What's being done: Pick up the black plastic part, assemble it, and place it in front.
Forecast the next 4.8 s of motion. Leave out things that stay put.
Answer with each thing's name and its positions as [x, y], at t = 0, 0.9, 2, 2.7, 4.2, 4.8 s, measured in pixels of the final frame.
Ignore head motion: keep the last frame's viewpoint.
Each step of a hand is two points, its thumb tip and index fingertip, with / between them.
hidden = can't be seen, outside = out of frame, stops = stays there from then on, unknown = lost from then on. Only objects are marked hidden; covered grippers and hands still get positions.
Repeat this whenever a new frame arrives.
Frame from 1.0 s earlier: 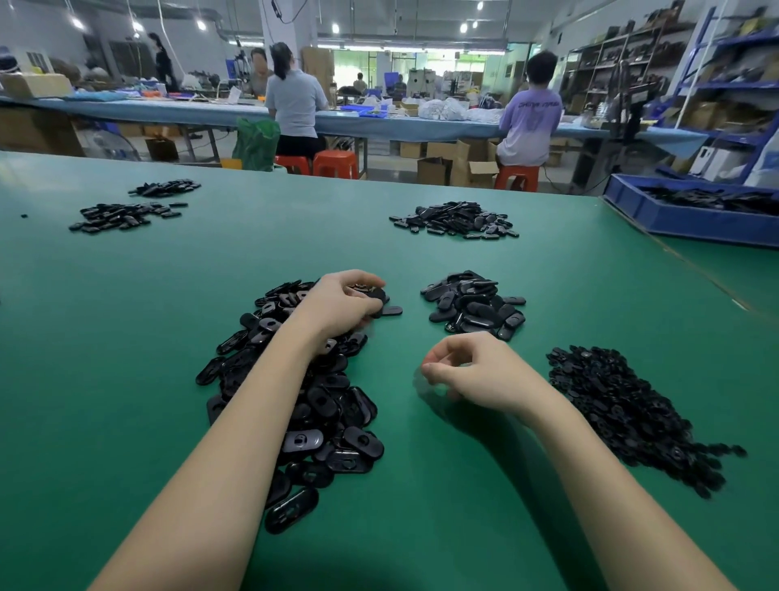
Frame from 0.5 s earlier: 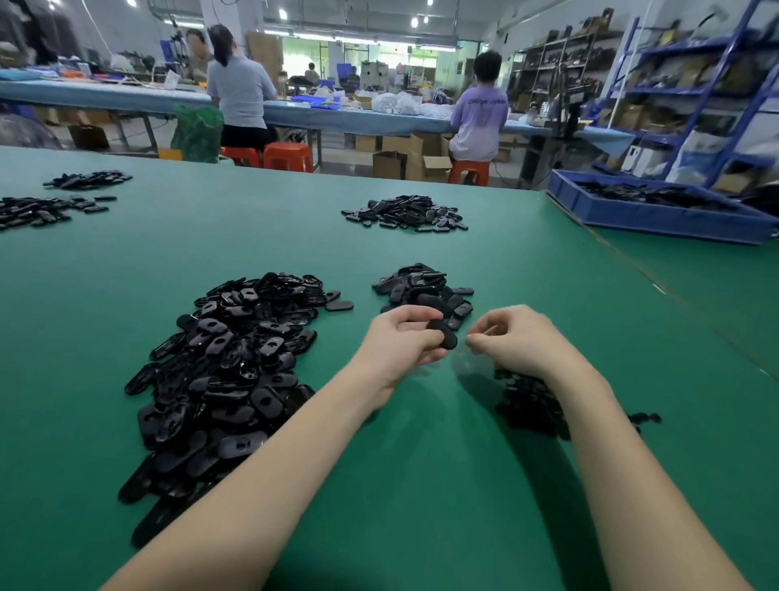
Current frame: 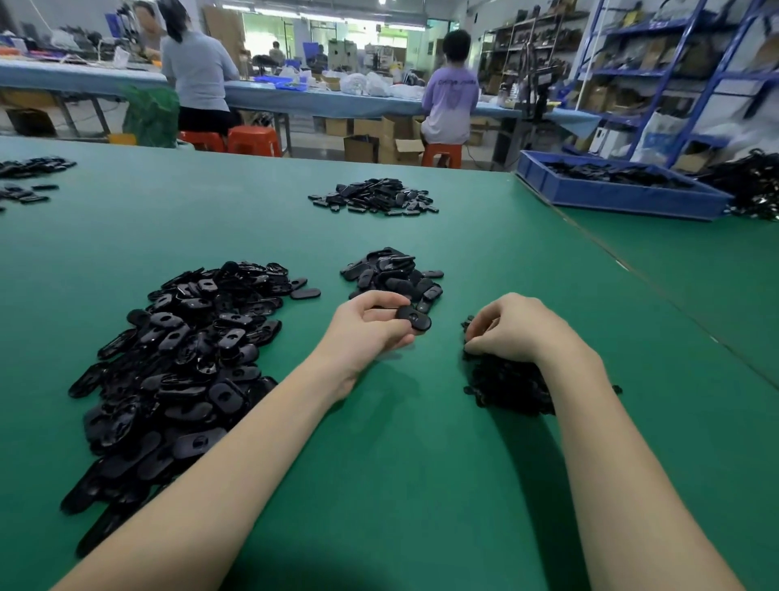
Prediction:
black oval plastic part: [414, 318] [398, 314] [408, 305] [411, 307] [395, 327] [397, 320]
left hand: [407, 329]/[409, 308] [401, 317]/[392, 307] [400, 304]/[402, 296] [406, 310]/[407, 300] [397, 339]/[398, 328] [397, 329]/[397, 318]
right hand: [469, 346]/[468, 344] [447, 342]/[447, 343] [421, 300]/[420, 296] [417, 304]/[421, 303] [393, 327]/[405, 327] [403, 323]/[409, 322]

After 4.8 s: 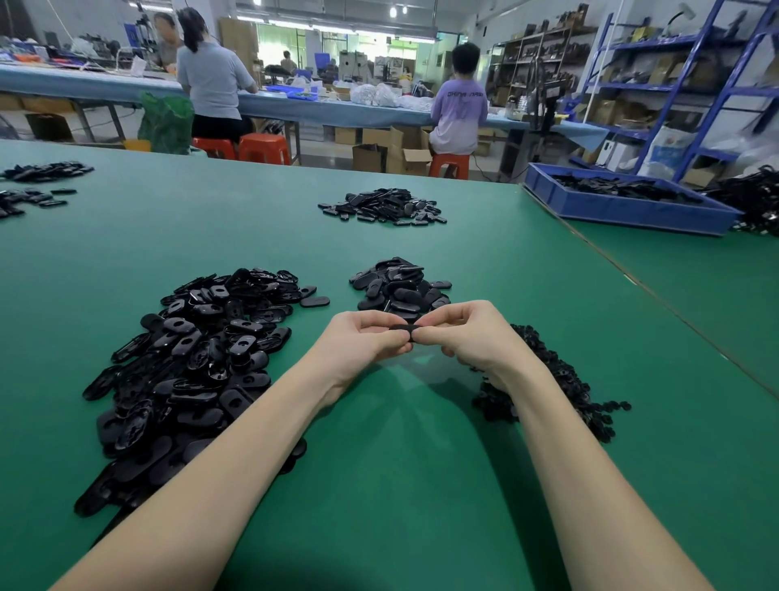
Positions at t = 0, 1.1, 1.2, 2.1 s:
black oval plastic part: [405, 330] [410, 324] [407, 328] [415, 253]
left hand: [406, 339]/[406, 329] [409, 332]/[411, 319] [406, 336]/[410, 324] [409, 253]/[409, 251]

